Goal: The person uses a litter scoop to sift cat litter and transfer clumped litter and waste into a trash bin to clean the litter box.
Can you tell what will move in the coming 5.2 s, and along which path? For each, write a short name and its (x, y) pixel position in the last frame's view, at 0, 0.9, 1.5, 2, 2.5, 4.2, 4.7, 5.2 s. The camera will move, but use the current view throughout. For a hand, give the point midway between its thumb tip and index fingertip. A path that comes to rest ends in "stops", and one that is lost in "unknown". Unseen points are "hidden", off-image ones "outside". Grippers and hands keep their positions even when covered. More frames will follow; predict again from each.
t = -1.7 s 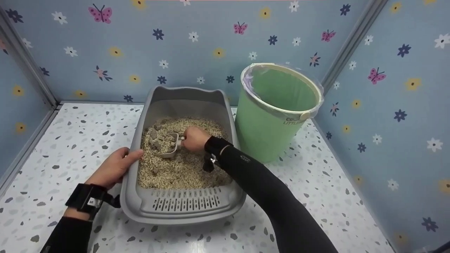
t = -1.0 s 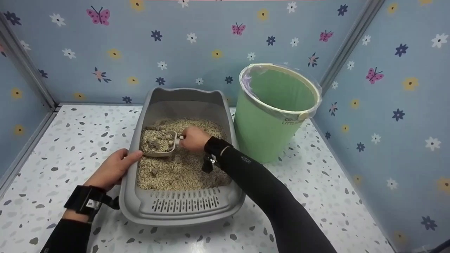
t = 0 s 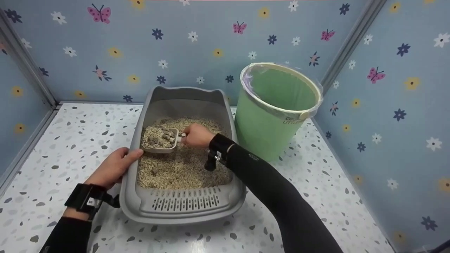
white slotted litter scoop: (167, 140) (180, 125) (185, 117) (191, 113) (196, 115) (211, 130) (204, 131) (199, 134)
right hand: (180, 137) (192, 127) (198, 122) (202, 119) (209, 119) (220, 130) (217, 131) (215, 133)

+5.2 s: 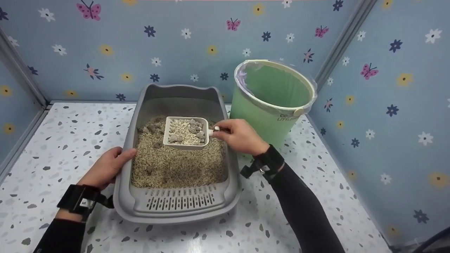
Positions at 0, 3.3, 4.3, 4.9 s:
white slotted litter scoop: (193, 133) (199, 146) (215, 143) (199, 153)
right hand: (209, 131) (216, 142) (221, 141) (214, 146)

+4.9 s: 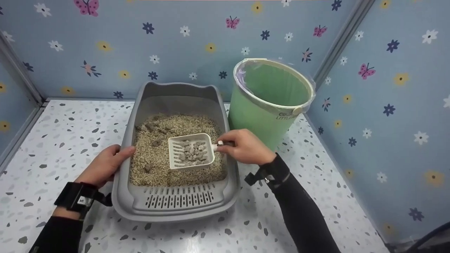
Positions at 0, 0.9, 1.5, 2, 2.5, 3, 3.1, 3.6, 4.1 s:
white slotted litter scoop: (198, 151) (206, 141) (209, 135) (210, 126) (225, 97) (263, 67) (269, 67) (275, 73) (275, 75)
right hand: (213, 144) (218, 138) (222, 134) (227, 128) (246, 103) (278, 81) (282, 81) (285, 86) (286, 87)

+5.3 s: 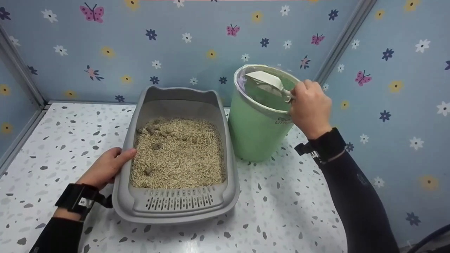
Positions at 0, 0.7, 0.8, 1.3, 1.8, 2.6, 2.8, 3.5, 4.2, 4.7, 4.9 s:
white slotted litter scoop: (271, 83) (241, 91) (226, 105) (178, 154) (173, 148) (167, 111) (164, 116) (157, 135) (171, 118) (178, 114) (180, 117)
right hand: (291, 93) (260, 101) (244, 111) (198, 151) (189, 144) (177, 113) (171, 117) (167, 136) (182, 122) (188, 117) (189, 119)

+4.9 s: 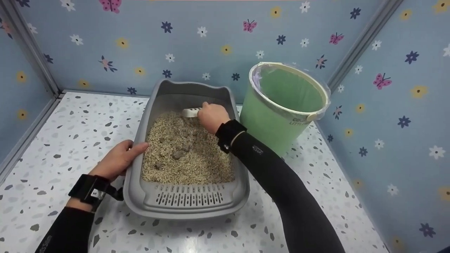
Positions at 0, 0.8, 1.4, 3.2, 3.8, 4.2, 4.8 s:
white slotted litter scoop: (192, 112) (192, 128) (199, 119) (223, 155) (210, 156) (198, 158) (185, 157)
right hand: (201, 115) (209, 131) (208, 120) (232, 129) (220, 137) (212, 140) (199, 149)

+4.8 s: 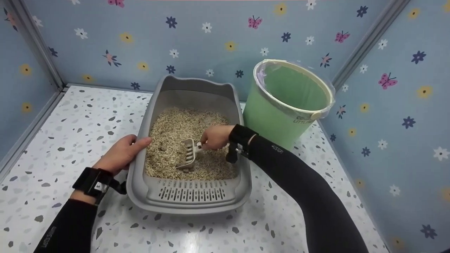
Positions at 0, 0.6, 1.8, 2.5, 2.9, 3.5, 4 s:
white slotted litter scoop: (188, 153) (177, 152) (175, 146) (173, 143) (172, 141) (172, 141) (184, 128)
right hand: (202, 146) (188, 148) (183, 137) (183, 139) (182, 136) (185, 141) (200, 131)

